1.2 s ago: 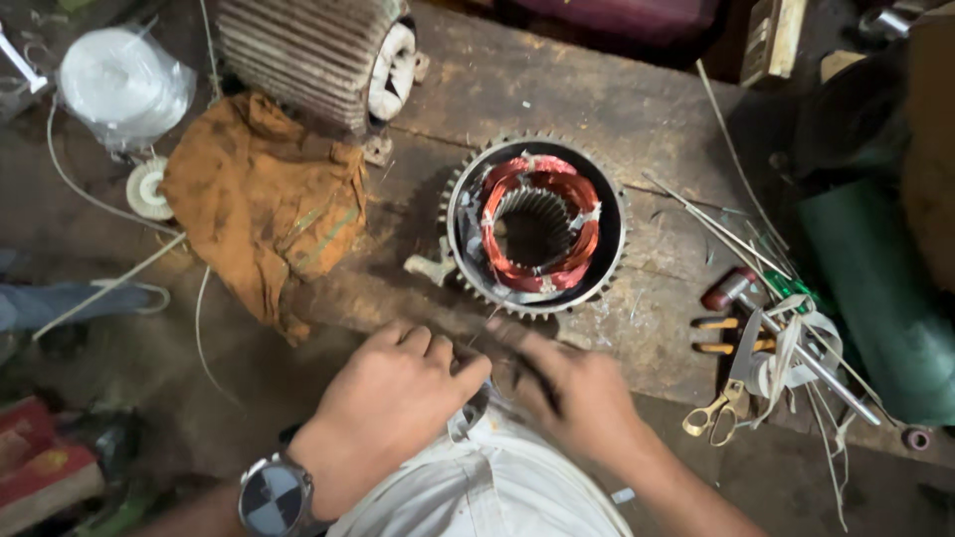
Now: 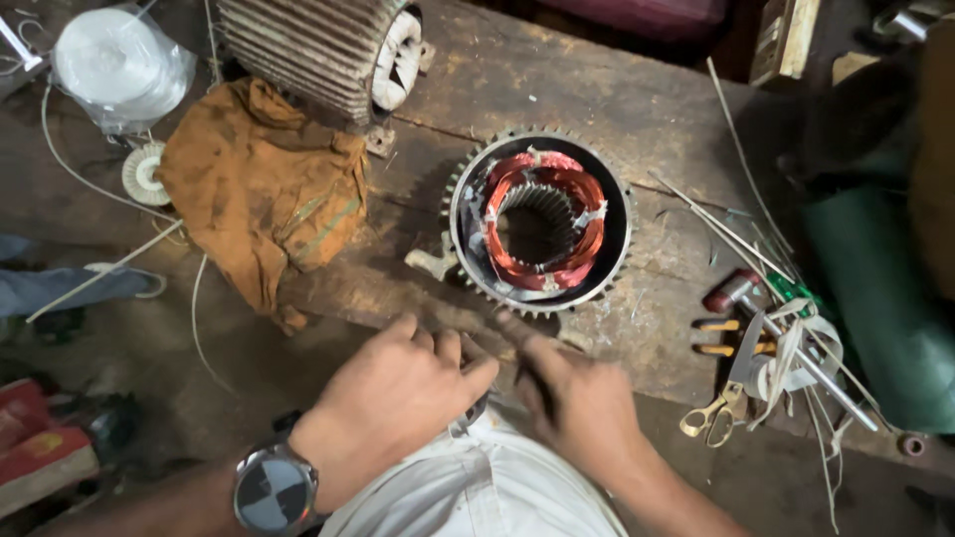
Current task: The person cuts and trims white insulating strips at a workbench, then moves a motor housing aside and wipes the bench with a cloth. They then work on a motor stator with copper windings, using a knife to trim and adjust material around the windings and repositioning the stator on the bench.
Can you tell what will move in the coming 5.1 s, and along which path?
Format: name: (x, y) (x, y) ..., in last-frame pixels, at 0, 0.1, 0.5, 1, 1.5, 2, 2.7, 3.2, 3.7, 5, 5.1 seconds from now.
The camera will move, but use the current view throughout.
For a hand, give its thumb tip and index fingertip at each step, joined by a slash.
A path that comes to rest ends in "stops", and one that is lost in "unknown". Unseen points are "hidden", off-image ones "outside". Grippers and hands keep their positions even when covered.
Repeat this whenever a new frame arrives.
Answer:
dark-handled knife: (522, 362) (524, 366) (531, 349) (554, 338) (533, 355) (554, 343) (537, 323) (545, 364) (543, 340) (578, 310) (501, 369)
left hand: (450, 386)/(462, 365) (448, 384)/(461, 365) (443, 385)/(450, 369) (448, 376)/(463, 360) (446, 385)/(455, 365) (446, 376)/(448, 361) (470, 384)/(460, 376) (470, 384)/(470, 375) (469, 386)/(472, 358) (462, 373)/(475, 352) (461, 392)/(469, 366)
right hand: (529, 371)/(513, 306) (529, 379)/(508, 314) (524, 379)/(514, 320) (556, 358)/(541, 296) (527, 379)/(510, 321) (551, 369)/(540, 319) (537, 367)/(518, 310) (543, 378)/(528, 327) (542, 363)/(519, 311) (563, 349)/(552, 286) (531, 373)/(511, 309)

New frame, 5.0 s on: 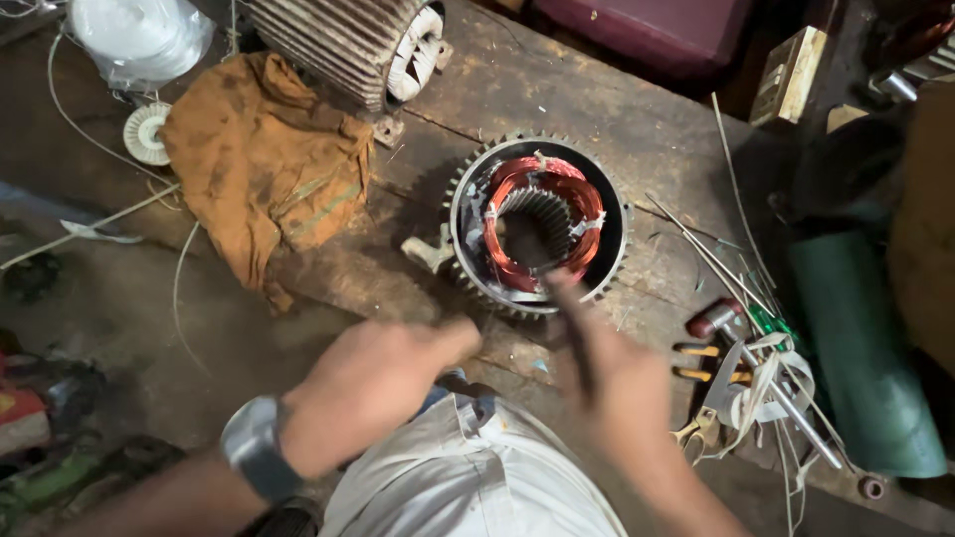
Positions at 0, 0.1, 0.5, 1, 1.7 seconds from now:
dark-handled knife: (567, 316) (484, 368) (519, 323) (640, 334) hidden
left hand: (446, 367)/(460, 348) (441, 386)/(453, 362) (434, 388)/(442, 365) (361, 245)/(358, 237) (493, 145)/(526, 127)
right hand: (547, 353)/(544, 290) (514, 375)/(501, 309) (505, 370)/(496, 311) (637, 343)/(645, 340) (595, 326)/(624, 300)

